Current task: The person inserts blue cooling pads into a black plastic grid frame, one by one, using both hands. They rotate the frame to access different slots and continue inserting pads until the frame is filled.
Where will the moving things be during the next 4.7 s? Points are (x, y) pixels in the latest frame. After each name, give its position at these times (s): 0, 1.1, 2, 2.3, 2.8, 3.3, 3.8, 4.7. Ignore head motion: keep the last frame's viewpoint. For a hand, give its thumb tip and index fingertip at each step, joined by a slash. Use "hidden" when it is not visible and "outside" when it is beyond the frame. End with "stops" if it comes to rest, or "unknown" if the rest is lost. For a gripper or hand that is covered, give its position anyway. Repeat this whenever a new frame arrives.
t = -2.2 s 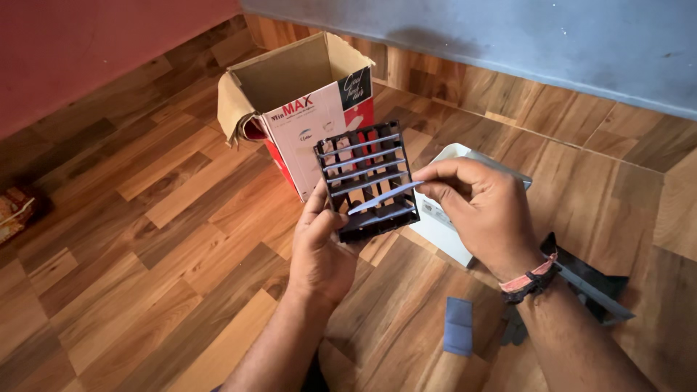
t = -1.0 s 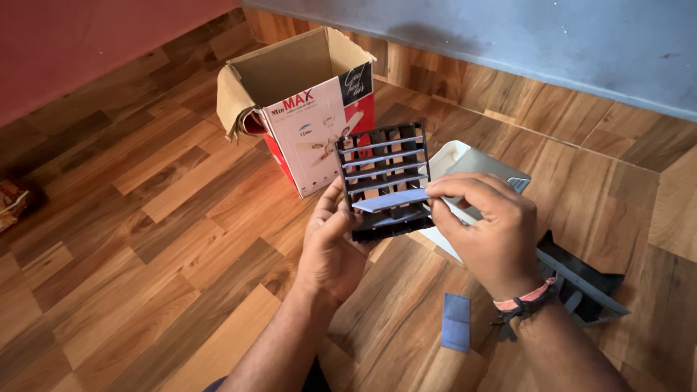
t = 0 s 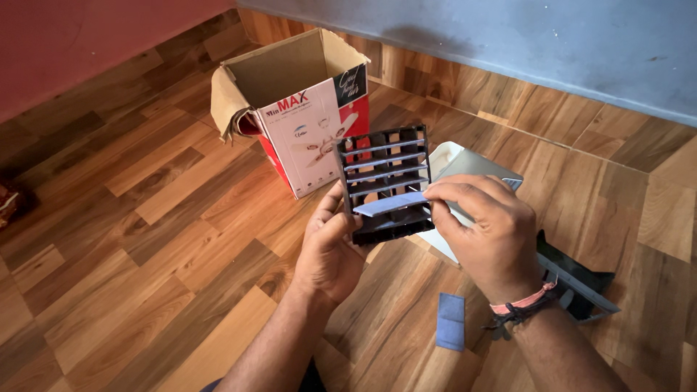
blue cooling pad: (390, 204) (392, 203) (396, 217) (394, 211) (390, 208) (384, 199) (381, 202) (397, 199)
left hand: (356, 221)/(357, 174) (341, 205)/(364, 178) (349, 211)/(364, 176) (349, 212)/(364, 174) (343, 209)/(355, 173) (339, 206)/(356, 173) (341, 208)/(359, 175) (335, 201)/(358, 180)
right hand: (438, 201)/(434, 191) (438, 202)/(435, 191) (441, 217)/(436, 207) (439, 209)/(437, 198) (434, 206)/(431, 197) (410, 241)/(444, 181) (398, 248)/(426, 175) (372, 269)/(359, 209)

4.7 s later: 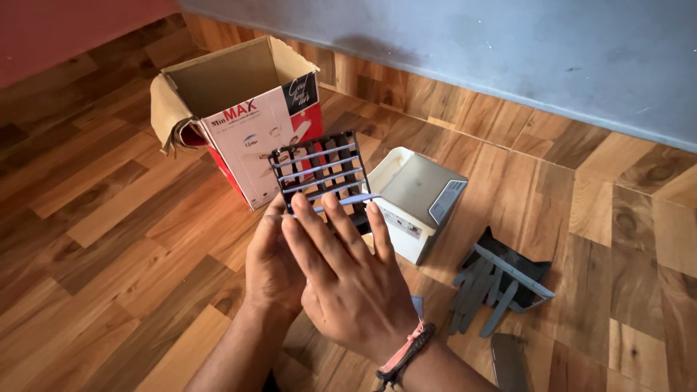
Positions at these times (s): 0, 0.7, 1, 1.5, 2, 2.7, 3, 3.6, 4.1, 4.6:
left hand: (273, 208)/(298, 186) (278, 216)/(298, 187) (281, 216)/(304, 189) (283, 218)/(305, 189) (277, 212)/(304, 188) (280, 210)/(304, 189) (284, 213)/(306, 188) stops
right hand: (312, 275)/(292, 216) (381, 239)/(385, 183) (377, 214)/(375, 189) (371, 210)/(366, 198) (330, 254)/(322, 207) (349, 241)/(355, 184) (373, 209)/(371, 194) (377, 214)/(403, 161) (374, 243)/(372, 184) (347, 242)/(343, 192)

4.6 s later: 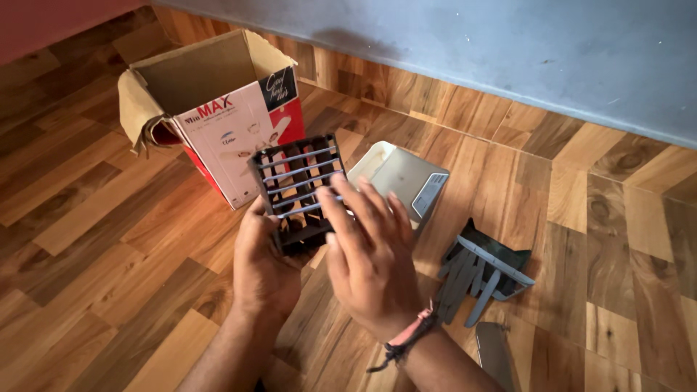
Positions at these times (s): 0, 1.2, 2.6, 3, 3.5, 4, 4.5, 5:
black plastic grid frame: (302, 194) (302, 200) (304, 200) (304, 201) (328, 195) (315, 177) (327, 186) (317, 182)
blue cooling pad: (308, 208) (304, 214) (314, 211) (311, 213) (327, 210) (318, 189) (318, 201) (321, 194)
left hand: (270, 217)/(282, 184) (270, 218)/(285, 186) (269, 221)/(286, 191) (269, 223)/(284, 194) (285, 208)/(314, 188) (278, 190)/(303, 170) (286, 199)/(311, 179) (278, 194)/(307, 174)
right hand: (331, 240)/(325, 190) (302, 235)/(312, 176) (353, 207)/(349, 197) (352, 204)/(348, 198) (346, 218)/(348, 206) (333, 196)/(333, 178) (308, 214)/(308, 196) (351, 201)/(352, 189)

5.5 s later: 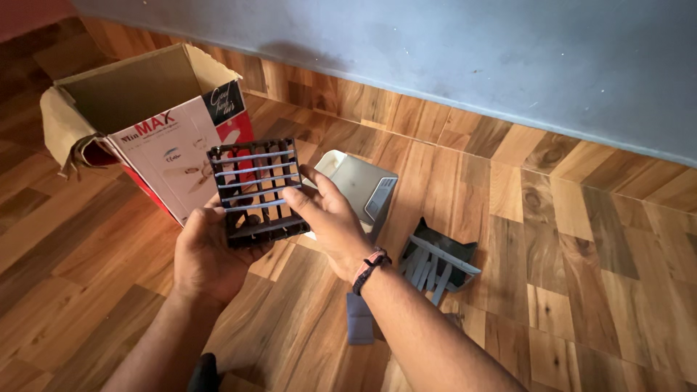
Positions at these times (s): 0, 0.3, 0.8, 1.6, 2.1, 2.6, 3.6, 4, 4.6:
black plastic grid frame: (258, 193) (265, 195) (278, 197) (271, 196) (268, 196) (283, 199) (285, 203) (289, 201) (299, 206)
blue cooling pad: (261, 205) (267, 208) (282, 209) (271, 208) (269, 209) (283, 211) (288, 215) (291, 214) (302, 217)
left hand: (216, 210)/(249, 185) (222, 209)/(254, 186) (232, 209)/(264, 187) (226, 210)/(256, 190) (220, 207)/(259, 192) (246, 209)/(247, 184) (197, 195)/(284, 194) (256, 210)/(277, 197) (275, 219)/(287, 201)
right hand: (289, 189)/(295, 166) (280, 195)/(307, 162) (251, 209)/(317, 146) (291, 200)/(309, 159) (296, 201)/(319, 159) (308, 206)/(316, 169) (317, 199)/(315, 177) (318, 199)/(317, 178) (329, 203)/(325, 181)

